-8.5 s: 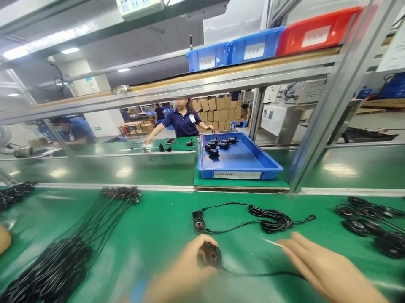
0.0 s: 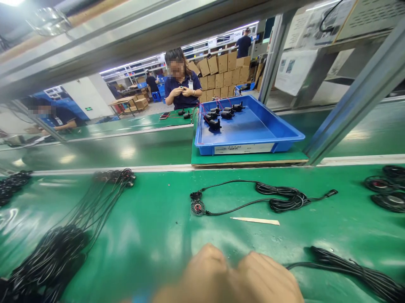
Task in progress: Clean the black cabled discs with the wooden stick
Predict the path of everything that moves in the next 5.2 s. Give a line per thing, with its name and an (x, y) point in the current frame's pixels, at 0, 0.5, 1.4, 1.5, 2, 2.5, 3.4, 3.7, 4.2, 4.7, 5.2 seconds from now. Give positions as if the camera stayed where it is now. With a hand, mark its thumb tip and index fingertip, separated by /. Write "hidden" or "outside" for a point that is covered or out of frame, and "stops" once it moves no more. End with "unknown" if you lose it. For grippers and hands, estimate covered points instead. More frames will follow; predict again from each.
wooden stick: (256, 221) (250, 223) (256, 256) (250, 252) (265, 260) (253, 263) (253, 256) (261, 247) (248, 251) (252, 253) (254, 258)
black cabled disc: hidden (216, 240) (225, 248) (226, 251) (226, 251) (228, 255) (226, 251) (226, 251) (224, 249) (226, 253) (227, 252)
left hand: (228, 281)/(224, 273) (232, 254)/(221, 225) (238, 261)/(234, 235) (241, 264)/(237, 241) (245, 272)/(240, 248) (250, 277)/(245, 260) (242, 267)/(238, 245) (244, 269)/(237, 246) (240, 265)/(235, 248) (243, 269)/(237, 249) (244, 271)/(237, 249)

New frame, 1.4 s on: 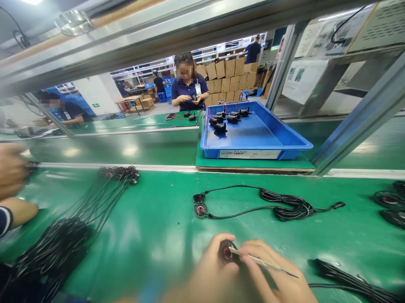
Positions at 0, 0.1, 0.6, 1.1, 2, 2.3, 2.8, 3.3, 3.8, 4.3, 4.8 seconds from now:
wooden stick: (263, 263) (256, 258) (271, 266) (258, 268) (259, 261) (268, 252) (254, 256) (258, 257) (260, 262) (250, 251) (252, 261)
black cabled disc: (228, 252) (229, 255) (230, 255) (231, 259) (229, 256) (229, 255) (227, 254) (229, 257) (230, 256) (229, 256) (226, 253)
left hand: (243, 266)/(237, 239) (246, 269)/(241, 246) (250, 277)/(244, 253) (255, 283)/(249, 266) (247, 272)/(242, 251) (248, 274)/(241, 251) (245, 270)/(239, 252) (248, 274)/(240, 254) (248, 276)/(241, 254) (247, 271)/(240, 251) (246, 271)/(236, 248)
right hand: (251, 261)/(241, 256) (249, 262)/(236, 260) (252, 262)/(246, 269) (246, 267)/(238, 271) (243, 258)/(237, 261) (249, 255)/(244, 259) (243, 257)/(238, 269) (244, 259)/(238, 264) (246, 264)/(241, 269) (239, 252)/(239, 272) (245, 262)/(235, 258)

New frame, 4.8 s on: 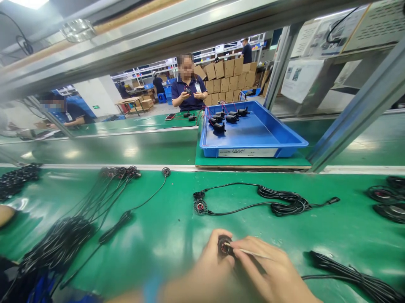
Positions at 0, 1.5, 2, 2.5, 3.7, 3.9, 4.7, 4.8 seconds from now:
wooden stick: (248, 252) (260, 240) stops
black cabled disc: (225, 247) (214, 257) stops
black cabled disc: (200, 207) (202, 209) (198, 208) (208, 223) (215, 225) (220, 227) (219, 232) (220, 232)
small black cabled piece: (199, 195) (199, 195) (199, 195) hidden (209, 194) stops
left hand: (243, 262)/(234, 242) (208, 221)/(204, 209) (203, 215)/(198, 201) (215, 232)/(214, 211) (224, 238)/(216, 215) (228, 240)/(219, 215) (224, 232)/(224, 218) (224, 235)/(225, 220)
right hand: (242, 253)/(232, 250) (250, 242)/(246, 239) (286, 219)/(287, 208) unknown

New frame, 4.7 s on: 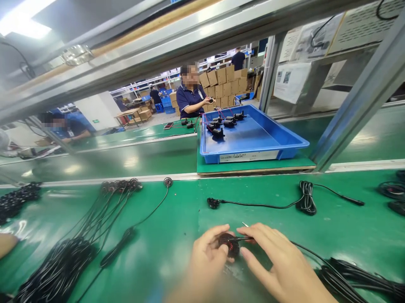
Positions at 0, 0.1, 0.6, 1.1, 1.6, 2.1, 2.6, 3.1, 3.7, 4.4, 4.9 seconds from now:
wooden stick: (245, 225) (245, 225) (245, 225) (245, 225) (252, 231) (254, 233) (261, 212) (257, 247) (257, 256) (259, 255) (257, 207)
left hand: (233, 246)/(231, 229) (234, 248)/(233, 231) (240, 258)/(239, 235) (232, 251)/(229, 227) (236, 252)/(230, 229) stops
right hand: (245, 248)/(239, 235) (242, 251)/(236, 238) (242, 250)/(238, 250) (250, 255)/(237, 245) (261, 230)/(257, 232) (265, 232)/(260, 227) (266, 211)/(263, 211) (259, 250)/(253, 248) (251, 254)/(242, 256) (252, 254)/(241, 255) (266, 210)/(259, 208)

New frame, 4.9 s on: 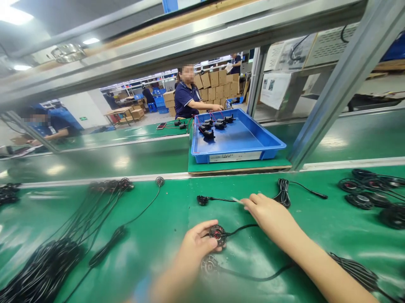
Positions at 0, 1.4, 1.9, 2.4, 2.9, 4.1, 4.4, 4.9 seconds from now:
wooden stick: (240, 202) (252, 218) stops
left hand: (220, 239)/(218, 222) (218, 238)/(217, 221) (218, 238)/(215, 219) (218, 238)/(215, 219) (217, 238)/(215, 220) (223, 244)/(222, 226) (220, 241)/(221, 225) (222, 236)/(224, 229)
right hand: (248, 204)/(242, 203) (234, 247)/(216, 236) (234, 242)/(223, 226) (233, 241)/(226, 226) (233, 237)/(230, 234) (241, 237)/(229, 240) (238, 238)/(229, 237) (236, 241)/(223, 244)

